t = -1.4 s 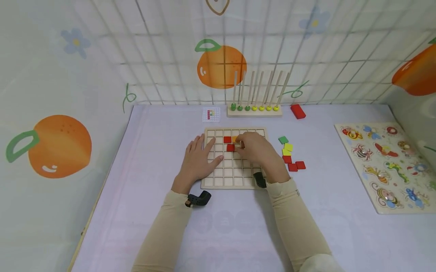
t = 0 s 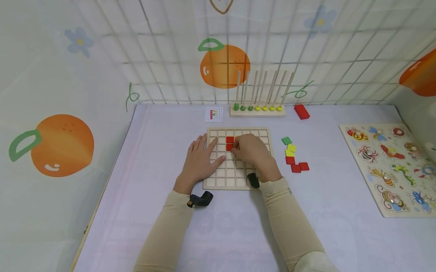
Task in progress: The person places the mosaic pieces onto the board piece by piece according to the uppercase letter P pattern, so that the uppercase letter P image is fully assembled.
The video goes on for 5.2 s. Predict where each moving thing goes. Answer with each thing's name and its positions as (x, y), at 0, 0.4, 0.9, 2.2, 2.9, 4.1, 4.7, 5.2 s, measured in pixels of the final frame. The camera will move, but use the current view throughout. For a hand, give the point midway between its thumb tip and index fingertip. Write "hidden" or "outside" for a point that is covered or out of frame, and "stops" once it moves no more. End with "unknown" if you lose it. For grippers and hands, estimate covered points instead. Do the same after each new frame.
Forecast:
right hand: (232, 150) (232, 150) (231, 153) (254, 149) (292, 156) (304, 167) (305, 164) (305, 162)

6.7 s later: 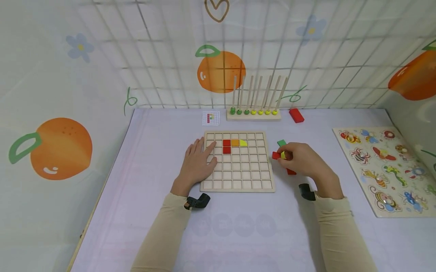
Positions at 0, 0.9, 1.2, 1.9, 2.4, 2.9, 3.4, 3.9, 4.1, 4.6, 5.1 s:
red square mosaic tile: (276, 156) (258, 157) (251, 157) (240, 156) (232, 157) (228, 157) stops
right hand: (278, 159) (261, 160) (253, 159) (242, 158) (234, 158) (229, 158) stops

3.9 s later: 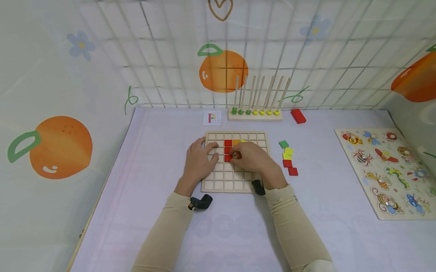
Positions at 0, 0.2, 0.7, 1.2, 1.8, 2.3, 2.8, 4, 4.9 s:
right hand: (229, 159) (230, 159) (230, 159) (230, 160) (231, 157) (242, 155) (260, 152) (293, 160) (296, 169)

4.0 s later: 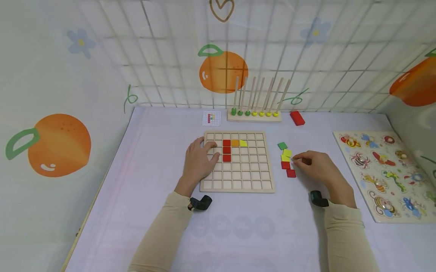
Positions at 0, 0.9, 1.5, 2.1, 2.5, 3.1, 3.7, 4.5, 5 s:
red square mosaic tile: (291, 173) (291, 173) (291, 173) (291, 172) (291, 170) (291, 166) (288, 165) (280, 163) (271, 162)
right hand: (291, 162) (294, 170) (292, 174) (293, 173) (292, 172) (292, 169) (289, 168) (280, 166) (272, 165)

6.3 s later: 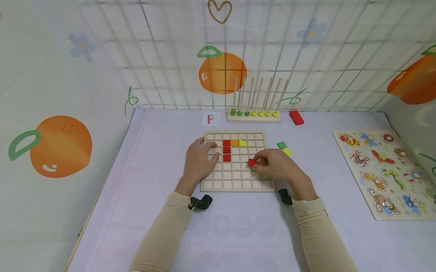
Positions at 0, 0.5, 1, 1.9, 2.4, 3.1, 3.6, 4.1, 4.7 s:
red square mosaic tile: (252, 162) (244, 163) (237, 163) (226, 166) stops
right hand: (253, 165) (246, 166) (238, 166) (229, 168) (228, 167) (228, 165) (229, 164) (229, 164) (234, 163)

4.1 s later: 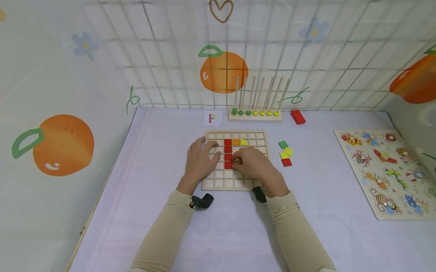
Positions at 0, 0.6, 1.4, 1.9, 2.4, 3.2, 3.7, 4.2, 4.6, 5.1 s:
red square mosaic tile: (287, 162) (287, 162) (287, 162) (287, 162) (286, 162) (284, 165) (280, 162) (281, 162) (280, 158) (278, 157)
right hand: (230, 164) (235, 162) (265, 156) (285, 159) (284, 163) (282, 166) (279, 164) (279, 164) (279, 161) (276, 159)

